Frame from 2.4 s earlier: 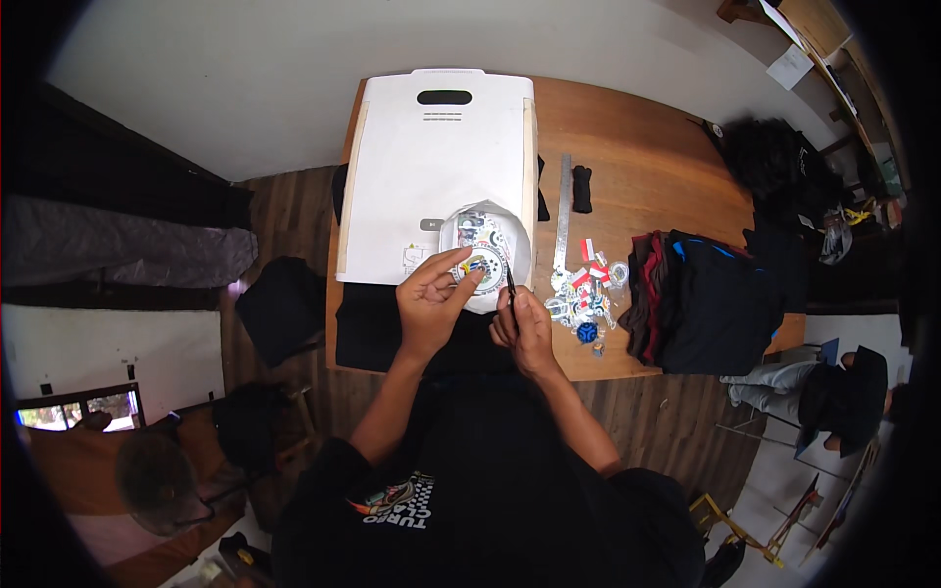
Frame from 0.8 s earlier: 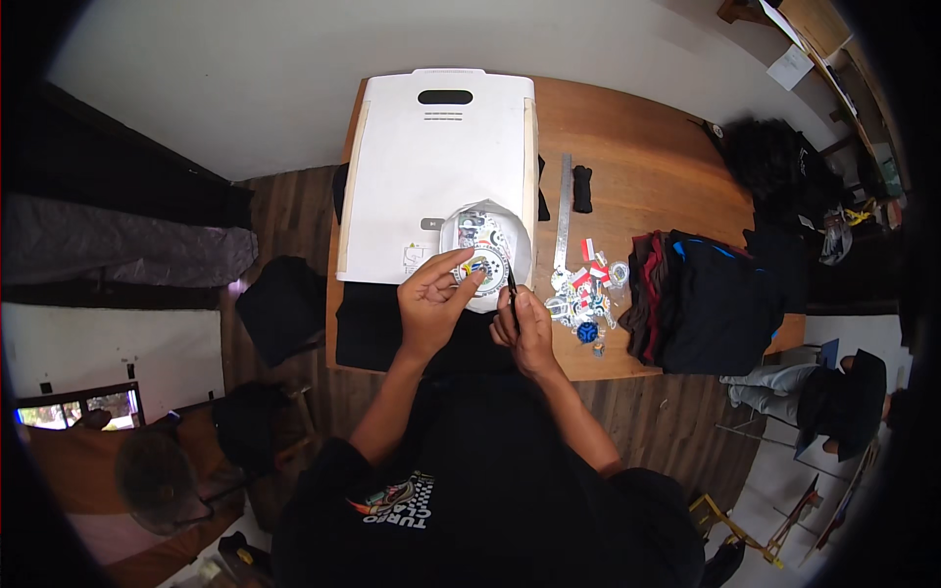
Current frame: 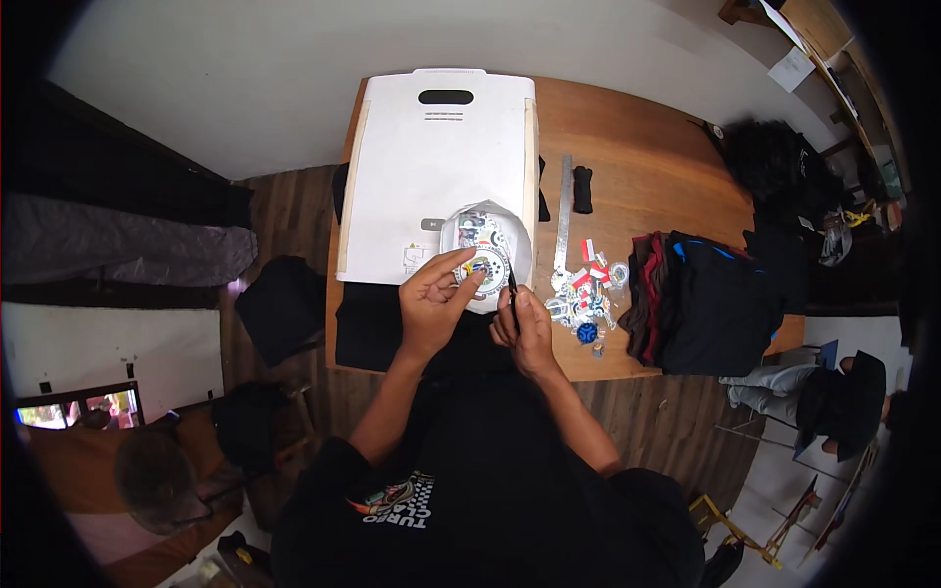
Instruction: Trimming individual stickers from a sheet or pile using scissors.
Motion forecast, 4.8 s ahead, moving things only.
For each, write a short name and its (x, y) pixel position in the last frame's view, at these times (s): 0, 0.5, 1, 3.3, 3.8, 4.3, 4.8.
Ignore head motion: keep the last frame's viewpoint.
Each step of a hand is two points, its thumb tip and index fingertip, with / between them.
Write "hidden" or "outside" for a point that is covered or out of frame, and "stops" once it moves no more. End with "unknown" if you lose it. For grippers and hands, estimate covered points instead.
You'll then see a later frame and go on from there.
round white sticker with yellow and blue logo: (482, 272) (479, 272) (470, 270) stops

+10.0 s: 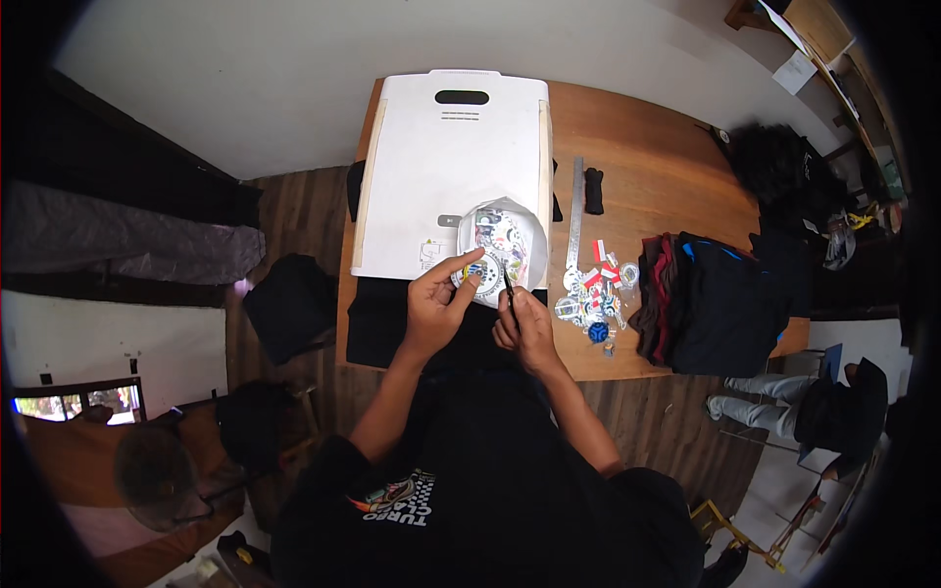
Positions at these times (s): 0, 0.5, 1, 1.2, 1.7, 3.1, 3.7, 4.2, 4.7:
black thread snips: hidden (511, 297) (520, 290) (531, 280) (540, 283) (518, 294) (514, 293) (511, 297) (531, 286)
left hand: (473, 275)/(476, 245) (471, 275)/(474, 246) (473, 275)/(474, 242) (475, 281)/(479, 252) (481, 283)/(478, 248) (475, 283)/(476, 263) (475, 283)/(477, 257) (472, 278)/(476, 251) (477, 290)/(487, 270)

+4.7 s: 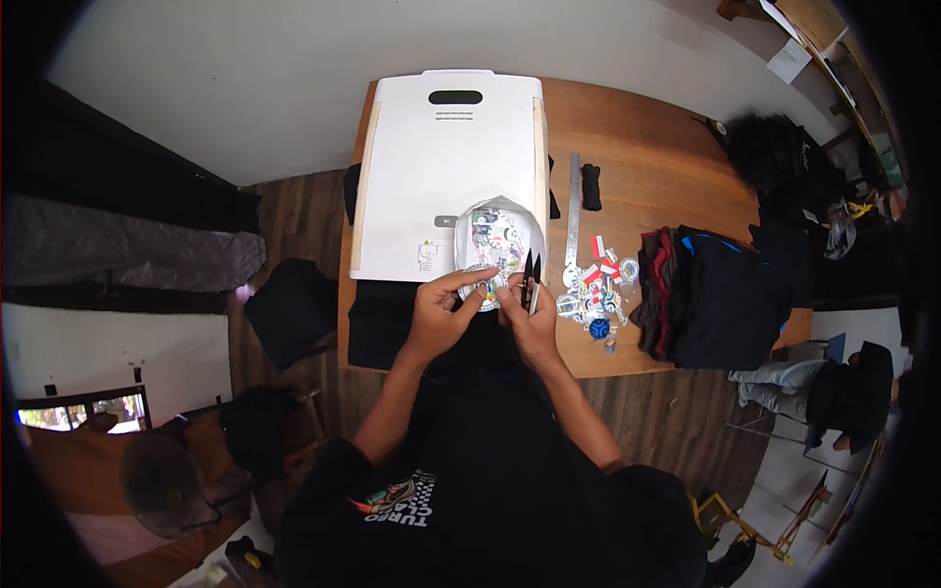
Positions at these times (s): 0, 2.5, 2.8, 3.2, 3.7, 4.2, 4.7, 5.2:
black thread snips: (531, 284) (510, 299) (511, 298) (512, 298) (522, 275) (536, 266) (527, 304) (529, 285)
round white sticker with yellow and blue logo: (482, 290) (477, 280) (478, 280) (479, 279) (482, 283) (485, 266) stops
left hand: (477, 289)/(486, 269) (473, 278)/(473, 250) (473, 277)/(473, 249) (474, 277)/(474, 249) (474, 285)/(480, 266) (483, 267)/(484, 245) (490, 267)/(492, 245) (491, 262)/(489, 234)
right hand: (496, 287)/(501, 282) (514, 295)/(496, 312) unknown

